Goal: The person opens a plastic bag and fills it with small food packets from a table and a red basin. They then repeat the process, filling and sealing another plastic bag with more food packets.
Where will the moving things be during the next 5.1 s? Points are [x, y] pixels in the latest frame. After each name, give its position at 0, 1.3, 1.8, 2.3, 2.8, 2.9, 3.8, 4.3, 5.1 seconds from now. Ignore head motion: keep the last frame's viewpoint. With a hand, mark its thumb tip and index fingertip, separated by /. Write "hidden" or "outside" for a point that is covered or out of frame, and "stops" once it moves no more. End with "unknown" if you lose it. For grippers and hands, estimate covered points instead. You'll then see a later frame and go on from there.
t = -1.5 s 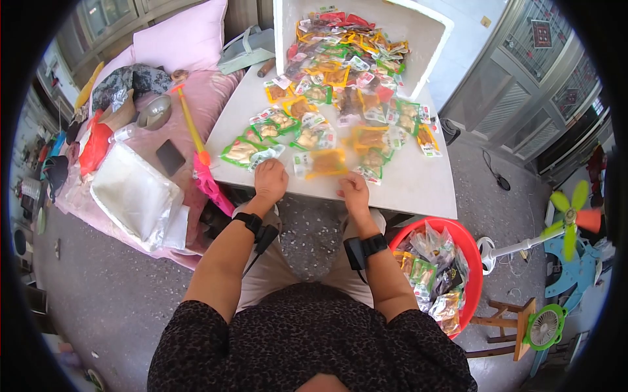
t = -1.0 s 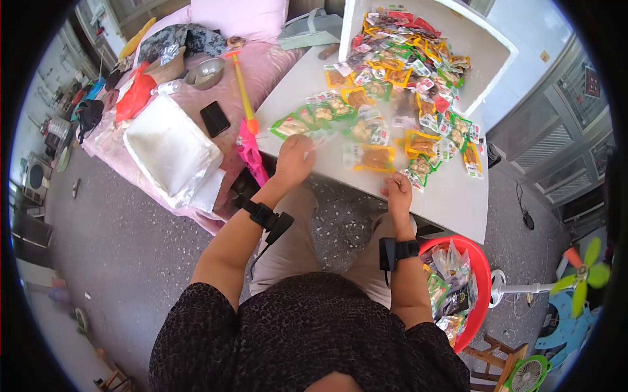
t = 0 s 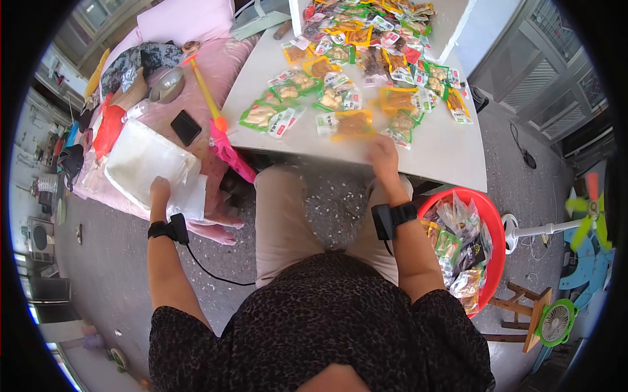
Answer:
clear plastic zip bag: hidden [313, 198] [314, 195] [331, 195] [311, 198] [306, 203] [290, 205] [293, 191] [264, 113]
green food packet: [264, 118] [264, 118] [253, 102] [248, 97] stops
left hand: [164, 179]/[163, 181] [288, 145]/[278, 127] [267, 123]/[272, 113] [287, 149]/[281, 140] [268, 193]/[265, 180] [264, 192]/[258, 180] [318, 206]/[317, 208] [298, 190]/[297, 190] [284, 132]/[286, 124]
right hand: [370, 143]/[370, 138] [342, 188]/[337, 195] [343, 196]/[338, 204] [357, 181]/[353, 183] [346, 192]/[343, 196] [339, 193]/[337, 199] [324, 196]/[322, 198] [323, 189]/[322, 192] [324, 141]/[325, 134]

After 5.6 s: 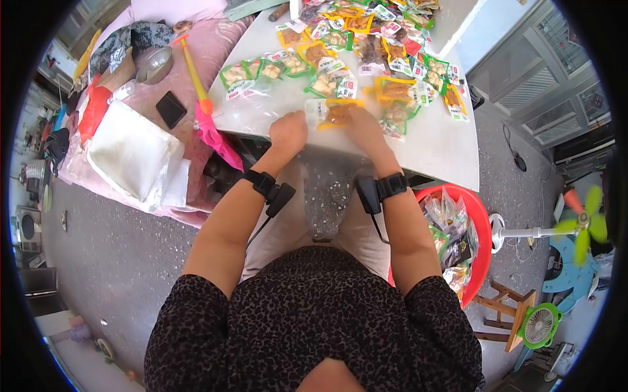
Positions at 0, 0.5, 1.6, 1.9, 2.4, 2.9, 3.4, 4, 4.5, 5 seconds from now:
clear plastic zip bag: [261, 113] [262, 112] [273, 117] [273, 120] [278, 116] [280, 117] [279, 118] [290, 119] [289, 112] [290, 112]
yellow food packet: [333, 114] [332, 118] [359, 131] [355, 119] [354, 129] [348, 124] [347, 131] [315, 122] [300, 111] [297, 110]
left hand: [302, 122]/[299, 121] [303, 124]/[300, 123] [316, 126]/[312, 124] [327, 127]/[324, 126] [325, 132]/[324, 132] [333, 131]/[331, 126] [333, 135]/[335, 128] [340, 135]/[338, 135] [329, 134]/[328, 130] [330, 138]/[326, 139]
right hand: [342, 119]/[341, 114] [332, 124]/[355, 113] [353, 139]/[352, 135] [338, 131]/[338, 128] [372, 125]/[370, 129] [341, 140]/[339, 139] [379, 138]/[386, 133] [347, 133]/[347, 128] [391, 100]/[395, 96] [414, 89]/[420, 93]

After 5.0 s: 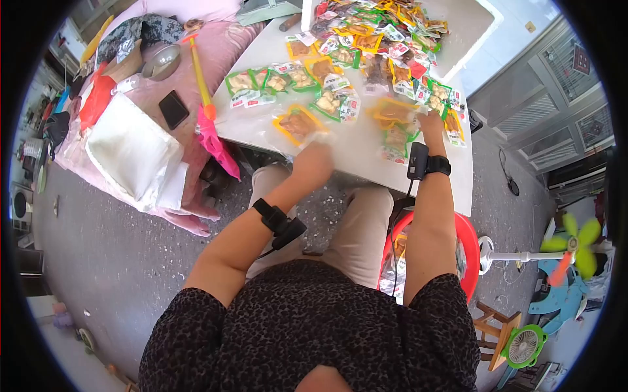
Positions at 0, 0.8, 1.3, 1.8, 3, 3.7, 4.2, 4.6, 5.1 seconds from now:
clear plastic zip bag: [292, 127] [297, 134] [306, 142] [307, 144] [302, 141] [305, 141] [305, 142] [309, 150] [307, 149]
yellow food packet: [300, 126] [308, 132] [306, 134] [315, 129] [310, 125] [313, 126] [313, 128] [319, 134] hidden
yellow food packet: [396, 111] [376, 160] [326, 149] [304, 147] [297, 144] [300, 143] [300, 146] [302, 152] [295, 151]
yellow food packet: hidden [387, 120] [387, 120] [387, 120] [361, 145] [370, 155] [372, 174] [357, 164] [320, 143]
left hand: [329, 157]/[325, 157] [334, 149]/[332, 151] [350, 164]/[348, 163] [344, 165]/[342, 161] [333, 144]/[332, 143] [339, 168]/[343, 163] [341, 168]/[347, 159] [350, 176]/[361, 161] [347, 182]/[355, 169]
right hand: [415, 113]/[421, 118] [400, 170]/[398, 162] [349, 160]/[345, 156] [350, 157]/[347, 158] [350, 158]/[349, 147] [382, 152]/[396, 146] [389, 164]/[387, 157] [375, 165]/[372, 158] [354, 169]/[351, 165]

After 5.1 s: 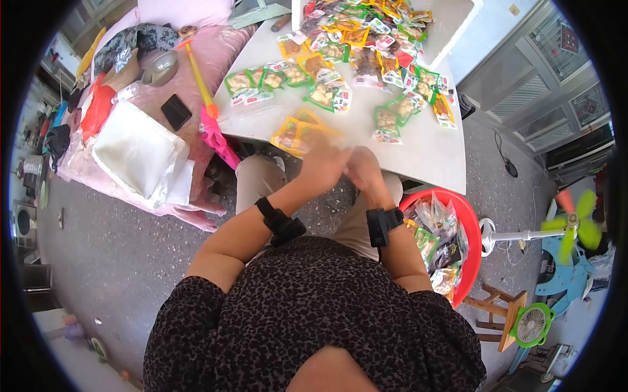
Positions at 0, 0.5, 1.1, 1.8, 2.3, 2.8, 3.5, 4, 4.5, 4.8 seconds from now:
clear plastic zip bag: [304, 137] [309, 136] [312, 133] [353, 190] [447, 215] [474, 228] hidden hidden hidden hidden
clear plastic zip bag: hidden hidden hidden hidden hidden hidden hidden hidden [163, 142] [242, 125]
left hand: [342, 164]/[349, 151] [338, 175]/[344, 157] [326, 148]/[330, 141] [347, 182]/[351, 183] [314, 178]/[316, 180] [296, 177]/[296, 178] [217, 148]/[218, 148] [156, 165]/[152, 166] [161, 149]/[162, 152] [257, 149]/[256, 152]
right hand: [349, 153]/[346, 150] [337, 148]/[332, 148] [385, 150]/[386, 146] [371, 204]/[374, 199] [459, 224]/[457, 224] [484, 223]/[483, 224] [380, 194]/[383, 187] [374, 192]/[375, 185] [374, 186]/[375, 180] [315, 157]/[315, 148]

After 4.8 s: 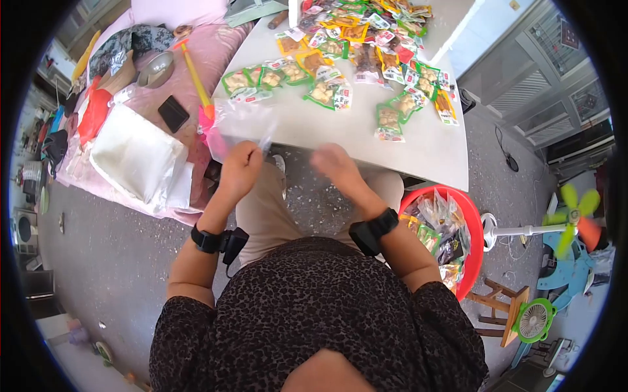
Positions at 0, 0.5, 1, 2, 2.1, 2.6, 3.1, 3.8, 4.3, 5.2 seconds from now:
clear plastic zip bag: [241, 127] [268, 118] [273, 114] [277, 111] [276, 111] [284, 117] [302, 117] [299, 121] [306, 114] [310, 114]
green food packet: [328, 94] [328, 94] [328, 94] [329, 96] [341, 97] [349, 138] [332, 124] [311, 122] [316, 115] [318, 115]
left hand: [257, 151]/[256, 154] [297, 150]/[292, 151] [298, 147]/[300, 133] [307, 132]/[304, 131] [308, 131]/[305, 131] [321, 133]/[318, 132] [342, 146]/[340, 144] [337, 151]/[334, 150] [334, 147]/[332, 146] [342, 152]/[337, 144]
right hand: [317, 158]/[317, 148] [300, 138]/[296, 140] [306, 129]/[303, 132] [342, 99]/[343, 93] [356, 99]/[358, 96] [369, 132]/[368, 132] [355, 126]/[350, 124] [324, 146]/[324, 142] [353, 144]/[349, 143] [412, 123]/[409, 120]

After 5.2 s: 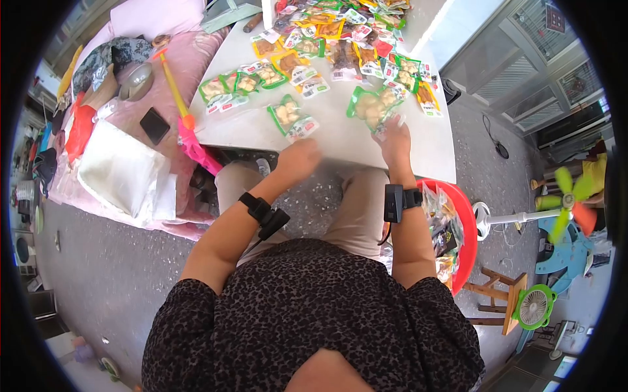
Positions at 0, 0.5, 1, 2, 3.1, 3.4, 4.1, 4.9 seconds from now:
green food packet: [292, 118] [281, 128] stops
green food packet: [373, 111] [336, 139] [330, 143] [322, 154] [299, 156] [300, 155] [274, 127] [283, 132]
left hand: [320, 153]/[315, 146] [327, 143]/[329, 130] [324, 148]/[327, 136] [316, 166]/[323, 158] [300, 166]/[306, 159] [302, 165]/[307, 156] [273, 138]/[273, 132] [283, 142]/[286, 128]
right hand: [391, 118]/[387, 115] [357, 136]/[350, 131] [358, 130]/[344, 130] [334, 150]/[329, 140] [313, 185]/[317, 160] [323, 177]/[329, 160] [352, 170]/[356, 164] [353, 169]/[357, 163]

